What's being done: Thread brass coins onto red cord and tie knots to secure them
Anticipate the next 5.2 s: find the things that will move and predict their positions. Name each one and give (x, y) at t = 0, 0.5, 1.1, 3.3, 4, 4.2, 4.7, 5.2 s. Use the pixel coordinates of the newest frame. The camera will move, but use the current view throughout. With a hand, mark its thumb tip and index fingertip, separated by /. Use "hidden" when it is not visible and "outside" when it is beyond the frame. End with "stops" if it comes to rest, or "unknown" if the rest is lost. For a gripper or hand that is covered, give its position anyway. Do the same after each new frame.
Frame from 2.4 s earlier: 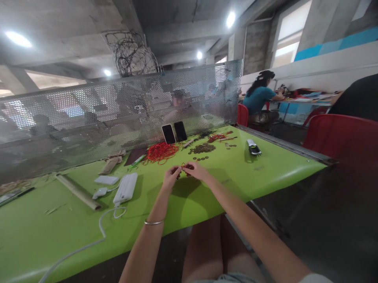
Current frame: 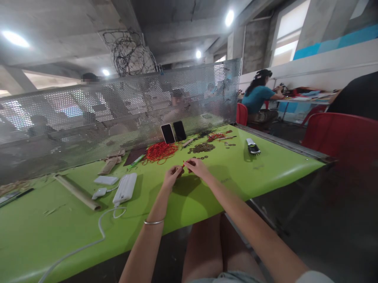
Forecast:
left hand: (181, 167)/(183, 167) (178, 166)/(180, 165) (178, 167)/(180, 165) (180, 167)/(181, 166) (175, 165)/(178, 164) (174, 164)/(178, 165) (176, 165)/(178, 165) (182, 168)/(183, 170)
right hand: (183, 163)/(185, 166) (183, 164)/(184, 167) (183, 165)/(183, 167) (181, 171)/(181, 168) (183, 165)/(183, 169) (182, 169)/(183, 175) (177, 175)/(182, 180) (184, 162)/(185, 171)

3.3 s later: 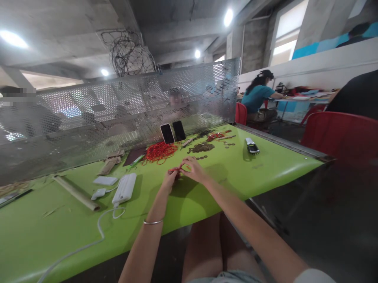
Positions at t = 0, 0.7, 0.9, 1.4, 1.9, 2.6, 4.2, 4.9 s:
right hand: (181, 171)/(180, 168) (183, 165)/(183, 169) (181, 169)/(182, 175) (177, 175)/(182, 180) (183, 162)/(185, 171) (185, 163)/(183, 163) (181, 167)/(180, 167) (182, 168)/(180, 167)

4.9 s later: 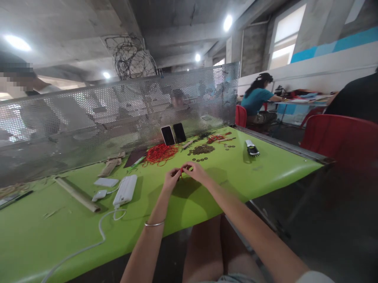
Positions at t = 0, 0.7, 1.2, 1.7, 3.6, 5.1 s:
left hand: (181, 170)/(182, 168) (183, 171)/(184, 169) (184, 172)/(184, 170) (186, 173)/(187, 173) (173, 166)/(174, 164) (181, 169)/(183, 169)
right hand: (182, 170)/(181, 169) (186, 168)/(187, 169) (191, 157)/(192, 160) (189, 159)/(191, 160) (182, 173)/(183, 168) (182, 170)/(181, 169)

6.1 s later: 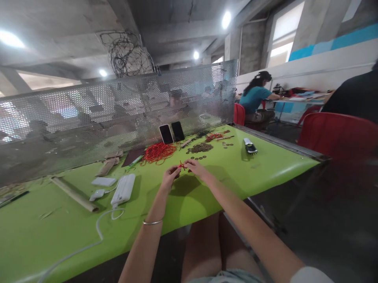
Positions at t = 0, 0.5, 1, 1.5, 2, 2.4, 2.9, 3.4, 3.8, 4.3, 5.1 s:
red cord strung with brass coins: (181, 167) (180, 168) (181, 169) (187, 161) (191, 161) stops
left hand: (178, 168)/(179, 166) (183, 168)/(181, 168) (184, 169)/(182, 170) (187, 158)/(189, 162) (191, 162)/(194, 164) (191, 160)/(195, 164) (191, 159)/(193, 165) (191, 159)/(192, 166) (191, 160)/(192, 165) (192, 160)/(193, 164) (191, 162)/(192, 161)
right hand: (184, 165)/(183, 168) (183, 166)/(182, 166) (183, 171)/(182, 168) (190, 159)/(189, 159) (193, 159)/(195, 160) (193, 159)/(196, 161) (192, 159)/(193, 160) (192, 160)/(193, 162) (192, 160)/(192, 161) (193, 161)/(192, 161) (195, 161)/(195, 159)

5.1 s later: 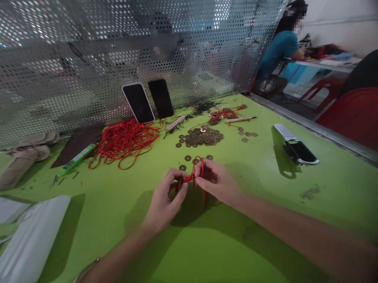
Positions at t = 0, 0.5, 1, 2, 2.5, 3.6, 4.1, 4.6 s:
red cord strung with brass coins: (189, 179) (187, 183) (192, 182) (188, 179) (186, 180) (188, 190) (190, 190) (185, 191)
left hand: (186, 183)/(189, 180) (184, 186)/(187, 181) (191, 188)/(192, 183) (187, 182)/(189, 180) (185, 185)/(188, 181) (187, 194)/(189, 196) (187, 194)/(190, 194) (186, 191)/(188, 190)
right hand: (195, 182)/(196, 178) (195, 185)/(197, 179) (196, 189)/(197, 185) (191, 186)/(191, 193) (191, 190)/(188, 198) (198, 166)/(192, 165) (190, 187)/(187, 183) (192, 193)/(186, 189)

